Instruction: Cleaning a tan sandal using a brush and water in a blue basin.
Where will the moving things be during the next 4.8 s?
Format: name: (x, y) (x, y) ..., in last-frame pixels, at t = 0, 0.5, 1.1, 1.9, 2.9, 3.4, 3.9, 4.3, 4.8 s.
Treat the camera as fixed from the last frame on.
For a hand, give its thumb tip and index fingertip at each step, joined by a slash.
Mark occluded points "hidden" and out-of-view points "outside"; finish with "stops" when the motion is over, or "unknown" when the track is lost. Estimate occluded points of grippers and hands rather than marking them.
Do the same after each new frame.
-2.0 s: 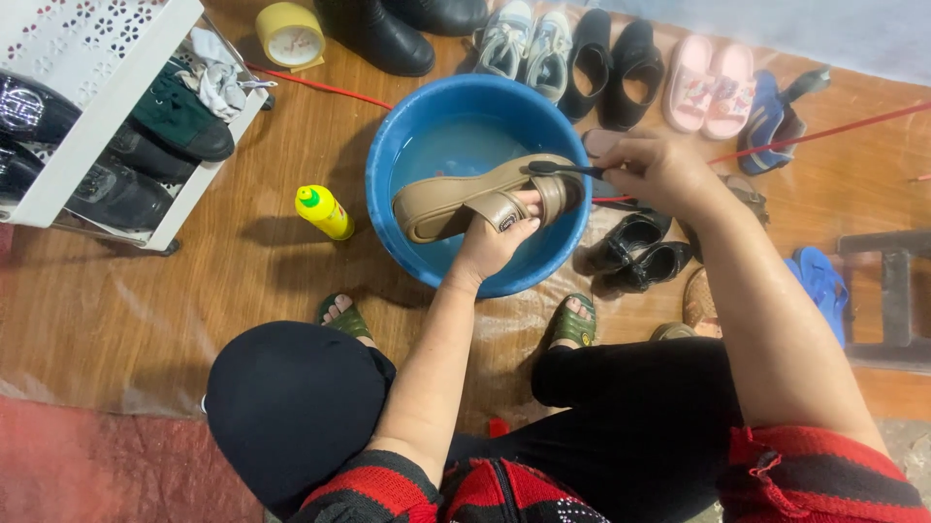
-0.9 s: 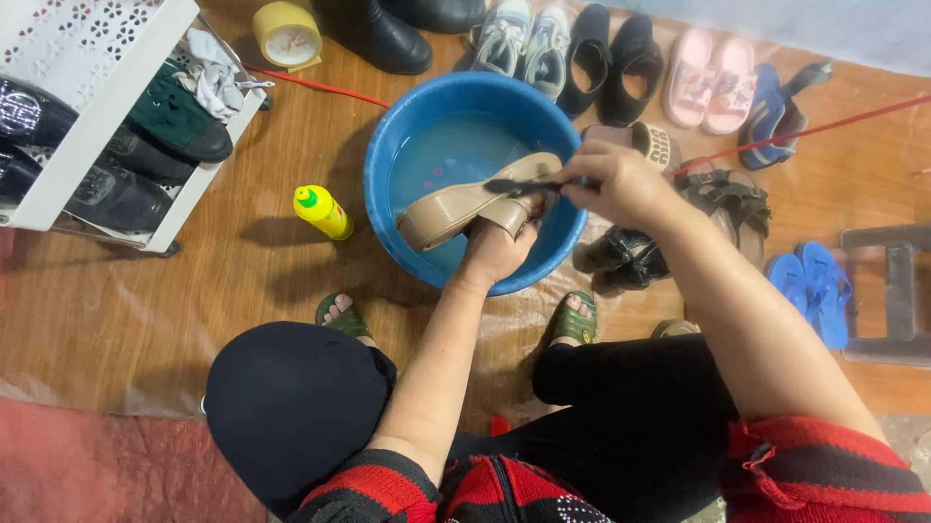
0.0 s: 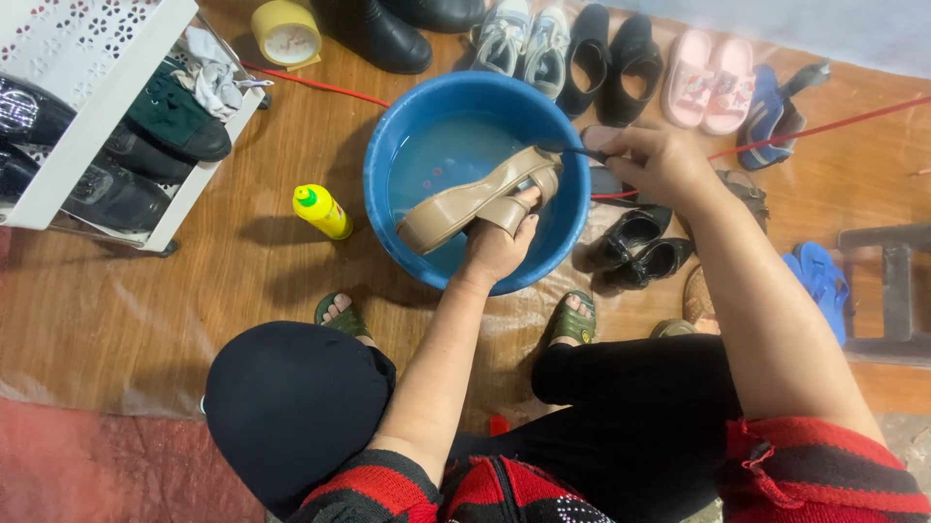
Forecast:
tan platform sandal: (482, 199) (481, 201) (481, 195) (472, 185) (502, 168) (492, 181) (491, 175) (484, 178) (478, 169)
black toothbrush: (585, 151) (514, 199) (570, 163) (528, 176) (528, 185) (516, 199) (517, 193) (509, 189) (501, 177)
left hand: (539, 213)/(548, 186) (542, 217)/(545, 208) (536, 215)/(546, 186) (527, 193)/(521, 165) (528, 155)/(531, 144) (508, 167)/(513, 155) (516, 166)/(518, 154) (510, 173)/(515, 156) (506, 160)/(507, 141)
right hand: (615, 164)/(607, 152) (545, 202)/(538, 193) (596, 176)/(592, 162) (549, 189)/(543, 175) unknown

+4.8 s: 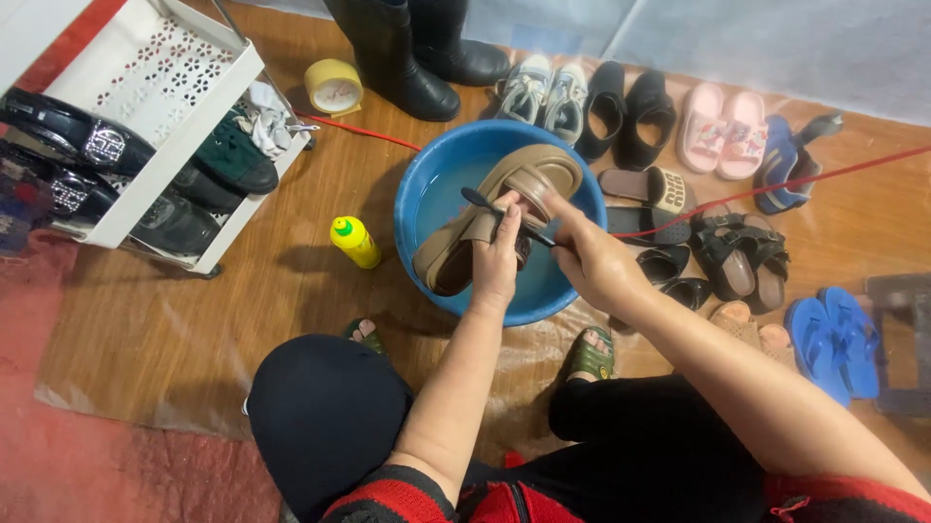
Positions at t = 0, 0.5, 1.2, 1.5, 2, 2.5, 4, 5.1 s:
tan platform sandal: (498, 216) (478, 213) (480, 217) (479, 217) (490, 221) (494, 221) (477, 216) (477, 209)
black toothbrush: (518, 224) (513, 225) (554, 200) (560, 193) (499, 249) (506, 238) (549, 201) (591, 169)
left hand: (523, 209)/(524, 192) (518, 220)/(532, 208) (522, 241)/(536, 201) (523, 243)/(537, 203) (536, 249)/(550, 222) (545, 248)/(548, 240) (520, 239)/(537, 207) (520, 230)/(527, 193)
right hand: (561, 252)/(552, 197) (559, 257)/(544, 240) (586, 230)/(568, 211) (597, 226)/(579, 208) (553, 267)/(530, 258) (561, 256)/(541, 250) (594, 226)/(573, 213) (621, 207)/(608, 189)

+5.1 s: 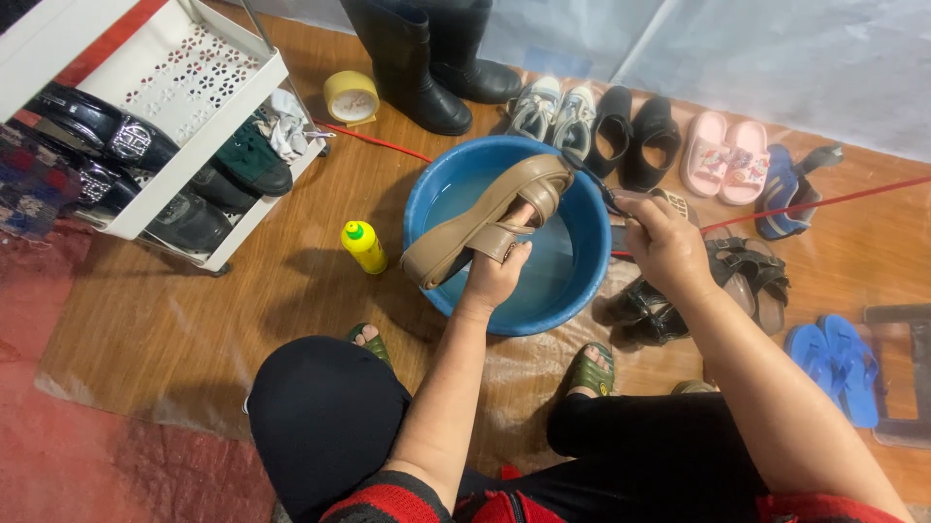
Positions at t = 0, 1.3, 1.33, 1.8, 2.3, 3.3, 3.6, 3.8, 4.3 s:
tan platform sandal: (489, 219) (489, 228) (487, 227) (489, 203) (515, 217) (502, 218) stops
black toothbrush: (599, 185) (526, 291) (523, 294) (634, 234) (532, 246) (521, 256) (575, 200) (580, 195) (570, 207)
left hand: (530, 241)/(538, 205) (507, 231)/(498, 199) (505, 231)/(497, 201) (537, 219)/(542, 187) (581, 224)/(571, 220) (548, 242)/(553, 216) (550, 237)/(559, 205) (553, 236)/(564, 198) (561, 230)/(564, 199)
right hand: (627, 221)/(615, 204) (549, 288)/(550, 291) (542, 291)/(543, 291) (658, 250)/(648, 233) (577, 267)/(560, 249) (570, 272)/(555, 263) (609, 232)/(599, 217) (615, 224)/(604, 208) (605, 233)/(592, 223)

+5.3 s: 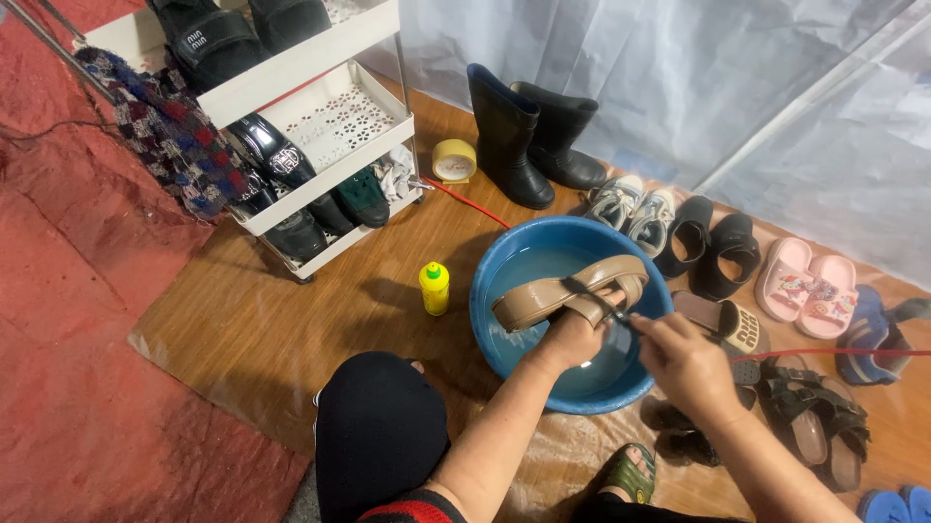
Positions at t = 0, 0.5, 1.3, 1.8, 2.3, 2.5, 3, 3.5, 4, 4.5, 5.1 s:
tan platform sandal: (572, 292) (576, 291) (572, 291) (571, 292) (573, 302) (577, 300) (576, 307) (559, 307) stops
black toothbrush: (608, 308) (577, 327) (610, 308) (642, 295) (576, 321) (588, 315) (567, 318) (578, 323) (601, 315) (618, 308) (568, 332)
left hand: (615, 309)/(626, 292) (611, 295)/(626, 290) (622, 320)/(624, 297) (609, 321)/(630, 294) (623, 333)/(616, 321) (607, 348)/(592, 343) (608, 341)/(607, 333) (587, 337)/(584, 346) (598, 337)/(608, 319) (605, 326)/(617, 300) (611, 333)/(611, 320)
right hand: (646, 337)/(635, 326) (618, 349)/(609, 343) (655, 333)/(640, 322) (678, 331)/(668, 314) (620, 344)/(605, 336) (633, 337)/(619, 330) (613, 340)/(604, 337) (628, 347)/(612, 339) (643, 340)/(630, 330) (663, 336)/(650, 322) (619, 355)/(601, 346)

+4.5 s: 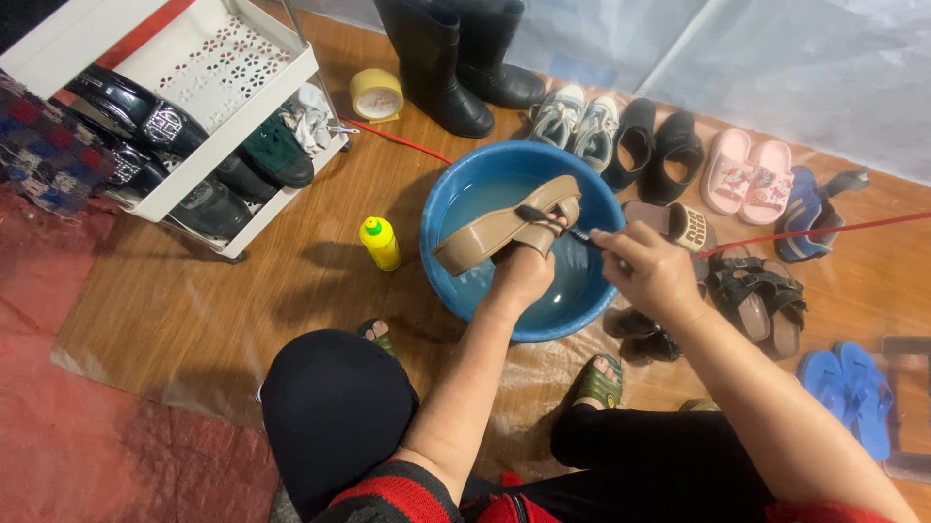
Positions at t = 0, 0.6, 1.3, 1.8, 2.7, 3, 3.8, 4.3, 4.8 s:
black toothbrush: (564, 228) (516, 265) (575, 222) (516, 264) (554, 235) (578, 222) (540, 249) (577, 222) (526, 250)
left hand: (554, 249)/(563, 219) (561, 254)/(560, 240) (554, 252)/(571, 222) (562, 249)/(564, 254) (557, 257)/(561, 236) (552, 252)/(565, 224) (559, 245)/(568, 239) (557, 253)/(562, 229) (555, 255)/(553, 281)
right hand: (612, 248)/(598, 237) (571, 278)/(551, 273) (619, 244)/(605, 232) (571, 273)/(550, 269) (602, 253)/(588, 246) (622, 244)/(607, 236) (591, 263)/(575, 257) (624, 244)/(609, 232) (577, 260)/(560, 259)

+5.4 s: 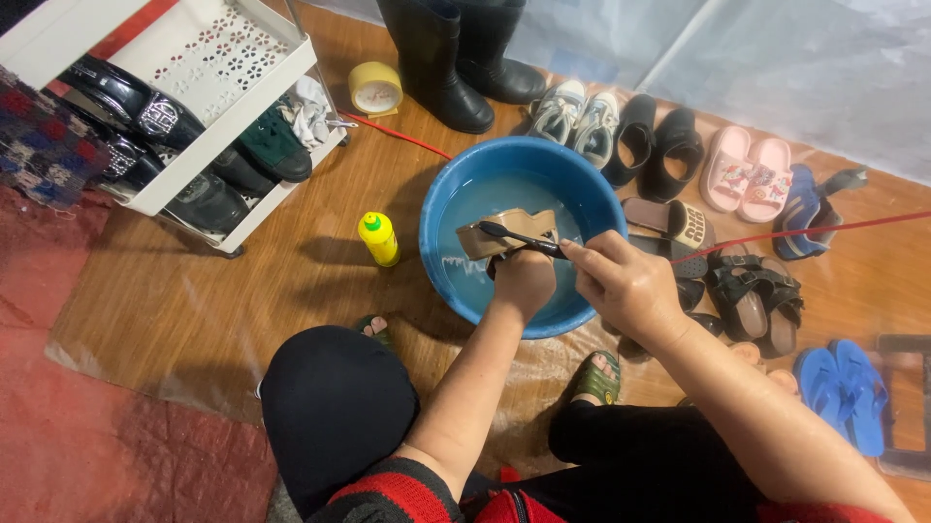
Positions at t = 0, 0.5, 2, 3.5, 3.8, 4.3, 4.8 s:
black toothbrush: (532, 241) (539, 240) (546, 242) (610, 192) (604, 195) (623, 187) (623, 189)
left hand: (539, 263)/(545, 271) (555, 247)/(567, 231) (571, 247)/(562, 243) (558, 242)/(572, 205) (559, 243)/(573, 207) (560, 241)/(569, 205) (564, 242)/(562, 211)
right hand: (586, 257)/(567, 252) (592, 256)/(576, 250) (603, 252)/(584, 246) (642, 222)/(631, 207) (637, 228)/(626, 212) (654, 221)/(644, 202) (645, 225)/(638, 208)

